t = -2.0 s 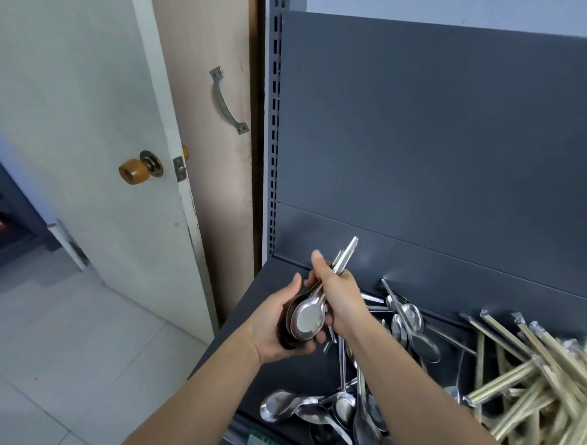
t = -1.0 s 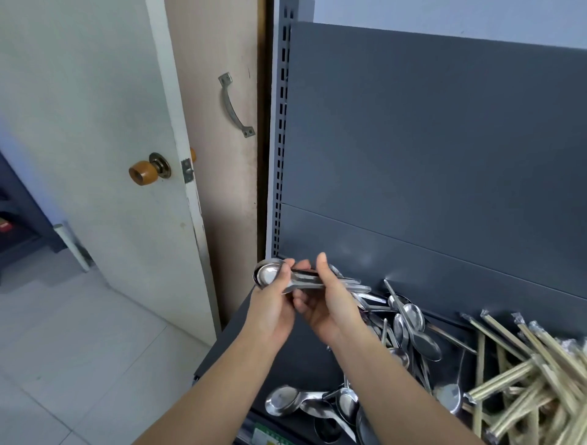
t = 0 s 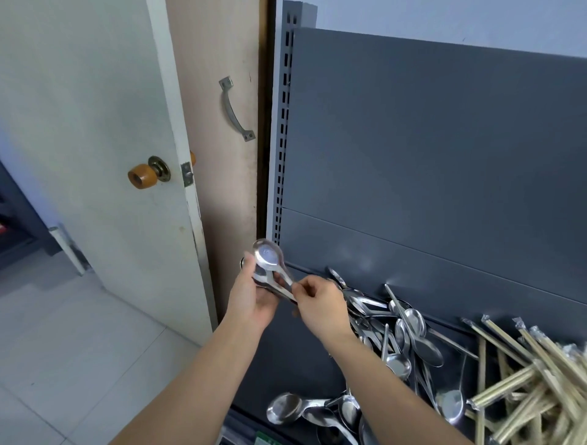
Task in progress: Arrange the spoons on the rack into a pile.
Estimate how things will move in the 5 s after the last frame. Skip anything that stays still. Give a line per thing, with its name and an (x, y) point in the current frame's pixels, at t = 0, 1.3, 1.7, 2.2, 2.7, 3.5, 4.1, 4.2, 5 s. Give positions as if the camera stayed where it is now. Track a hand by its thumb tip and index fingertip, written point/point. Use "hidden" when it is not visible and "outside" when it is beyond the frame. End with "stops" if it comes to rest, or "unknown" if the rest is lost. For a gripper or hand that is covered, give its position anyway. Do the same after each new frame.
stack of steel spoons: (275, 277) (299, 278) (294, 285) (298, 292) (309, 326) stops
bunch of steel spoons: hidden hidden hidden (341, 267) (331, 251) (319, 299) (310, 284) (313, 286) (273, 349)
left hand: (251, 251)/(272, 254) (292, 284)/(289, 273) (295, 288)/(289, 276) (303, 288)/(288, 264) (335, 239)/(344, 234) (302, 248)/(319, 264) (310, 266)/(313, 264) (310, 266)/(314, 266) (277, 311)/(278, 318)
right hand: (295, 285)/(292, 296) (330, 300)/(342, 285) (337, 297)/(347, 298) (351, 272)/(354, 288) (338, 264)/(339, 283) (392, 235)/(361, 256) (320, 310)/(333, 327) (322, 308)/(336, 329) (310, 391)/(309, 378)

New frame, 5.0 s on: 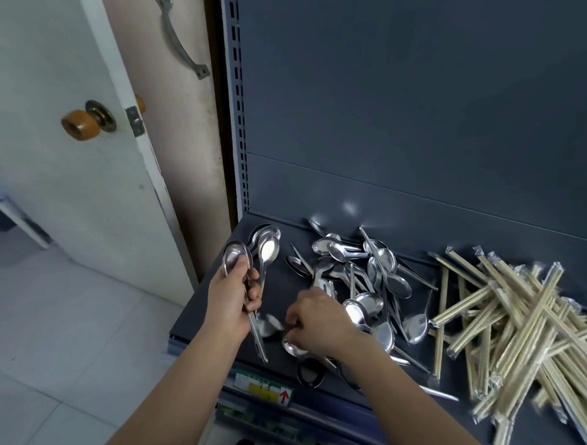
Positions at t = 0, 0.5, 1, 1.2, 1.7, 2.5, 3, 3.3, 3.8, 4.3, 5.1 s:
bunch of steel spoons: (246, 294) (275, 288) (295, 312) (297, 317) (290, 320) (315, 306) (257, 290) (260, 297) (289, 298) (260, 293) (286, 288)
left hand: (247, 258)/(248, 264) (287, 250)/(281, 249) (298, 275)/(308, 278) (302, 280)/(308, 280) (294, 281)/(299, 282) (315, 256)/(327, 265) (253, 245)/(256, 249) (258, 252)/(261, 254) (303, 260)/(297, 261) (268, 250)/(270, 252) (278, 242)/(293, 252)
right hand: (286, 329)/(285, 317) (287, 285)/(281, 278) (353, 319)/(333, 312) (335, 357)/(330, 316) (317, 333)/(324, 312) (326, 268)/(330, 273) (277, 371)/(291, 345) (296, 351)/(308, 332) (298, 282)/(298, 289) (292, 332)/(295, 327) (284, 279)/(290, 281)

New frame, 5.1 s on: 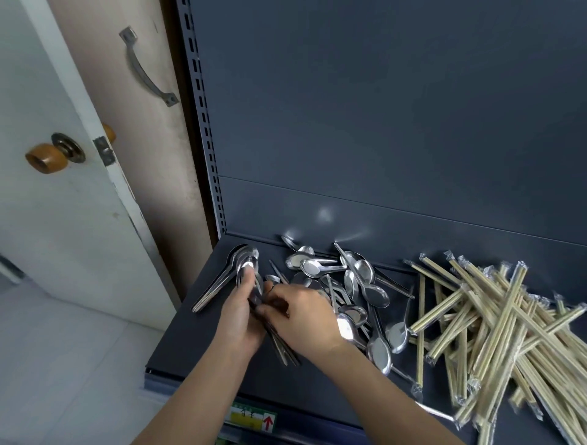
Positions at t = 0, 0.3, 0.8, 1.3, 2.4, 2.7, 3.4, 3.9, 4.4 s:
bunch of steel spoons: (263, 310) (252, 316) (253, 312) (281, 302) (280, 301) (301, 299) (283, 304) (294, 289) (287, 301)
left hand: (252, 263)/(269, 272) (239, 277)/(254, 279) (266, 284)/(260, 278) (280, 260)/(288, 265) (278, 269)/(281, 265) (296, 255)/(305, 262) (286, 275)/(282, 268) (290, 248)/(296, 247) (289, 273)/(289, 269)
right hand: (260, 301)/(267, 302) (276, 282)/(280, 282) (299, 288)/(304, 285) (288, 250)/(299, 261) (324, 270)/(334, 276) (322, 252)/(325, 264) (316, 304)/(327, 299) (316, 251)/(315, 250) (317, 257)/(306, 251)

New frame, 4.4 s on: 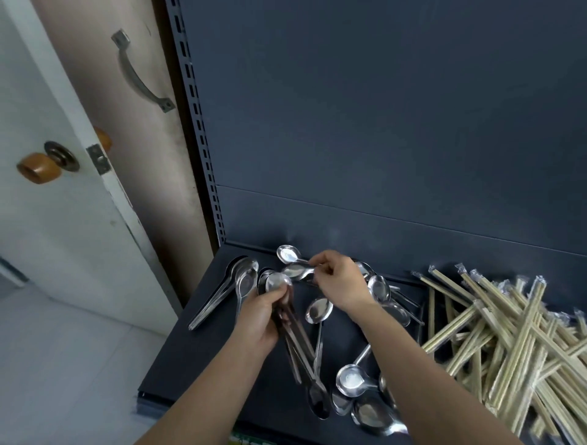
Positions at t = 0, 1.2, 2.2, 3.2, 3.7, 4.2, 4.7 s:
bunch of steel spoons: (287, 319) (272, 297) (272, 309) (248, 324) (254, 308) (256, 303) (251, 287)
left hand: (289, 289)/(290, 284) (283, 262)/(273, 263) (255, 268)/(271, 271) (258, 288)/(259, 289) (264, 269)/(265, 274) (261, 276)/(262, 274) (251, 276)/(249, 262)
right hand: (320, 271)/(308, 265) (283, 245)/(285, 256) (273, 281)/(282, 300) (301, 294)/(295, 263) (277, 266)/(283, 264) (300, 279)/(289, 278) (315, 293)/(308, 293)

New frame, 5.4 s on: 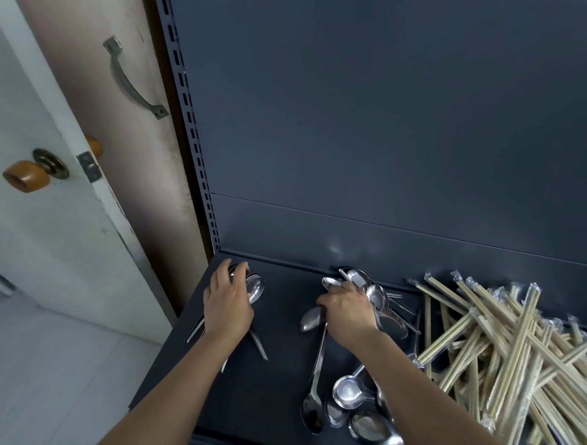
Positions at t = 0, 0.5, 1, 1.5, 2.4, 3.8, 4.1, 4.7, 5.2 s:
bunch of steel spoons: (248, 298) (252, 299) (241, 313) stops
bunch of steel spoons: (316, 315) (296, 274) (297, 291) (299, 318) (317, 317) (295, 326) (267, 337) (271, 336) (291, 318)
dark steel spoon: (314, 396) (314, 396) (314, 396) (314, 396) (314, 396) (314, 396) (299, 397) (301, 323) (283, 292)
left hand: (243, 296)/(242, 263) (249, 297)/(243, 266) (279, 273)/(272, 248) (291, 291)/(294, 287) (311, 278)/(318, 276) (291, 281)/(295, 284) (261, 283)/(261, 288) (272, 288)/(272, 293) (291, 271)/(285, 280)
right hand: (331, 309)/(317, 303) (302, 276)/(299, 278) (295, 287)/(303, 290) (345, 325)/(371, 308) (319, 284)/(316, 304) (326, 306)/(340, 331) (308, 401)/(297, 352) (319, 321)/(330, 320) (316, 296)/(319, 309)

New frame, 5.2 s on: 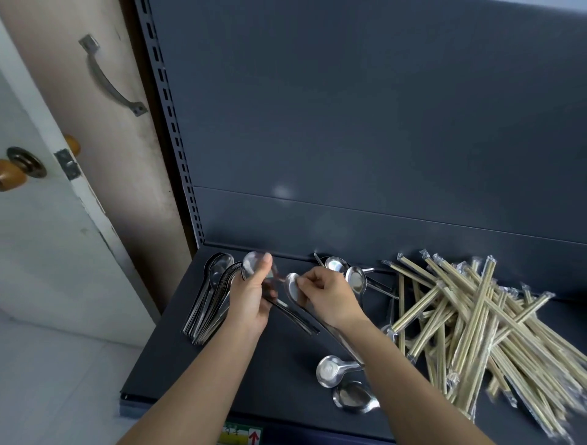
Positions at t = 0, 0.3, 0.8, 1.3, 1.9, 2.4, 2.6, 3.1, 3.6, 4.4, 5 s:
bunch of steel spoons: (275, 298) (281, 306) (296, 332) (300, 344) (328, 332) (321, 345) (317, 343) (330, 352) (309, 323) (302, 335) (262, 281)
large steel spoon: (357, 397) (357, 397) (357, 397) (357, 397) (357, 397) (357, 397) (357, 397) (357, 397) (353, 375) hidden hidden
round steel spoon: (336, 370) (336, 370) (336, 370) (328, 360) (351, 338) hidden hidden hidden hidden hidden hidden
left hand: (273, 255)/(268, 264) (278, 267)/(280, 264) (302, 295)/(310, 291) (307, 305)/(315, 301) (341, 286)/(341, 286) (327, 303)/(333, 293) (326, 302)/(330, 297) (338, 290)/(344, 295) (316, 295)/(315, 283) (302, 301)/(305, 302) (252, 277)/(257, 262)
right hand: (298, 276)/(301, 287) (296, 278)/(300, 287) (325, 300)/(323, 304) (335, 347)/(328, 342) (336, 303)/(340, 308) (381, 351)/(372, 337) (366, 341)/(369, 341) (339, 294)/(337, 296) (357, 395)/(366, 375) (307, 324)/(295, 320) (330, 297)/(332, 286)

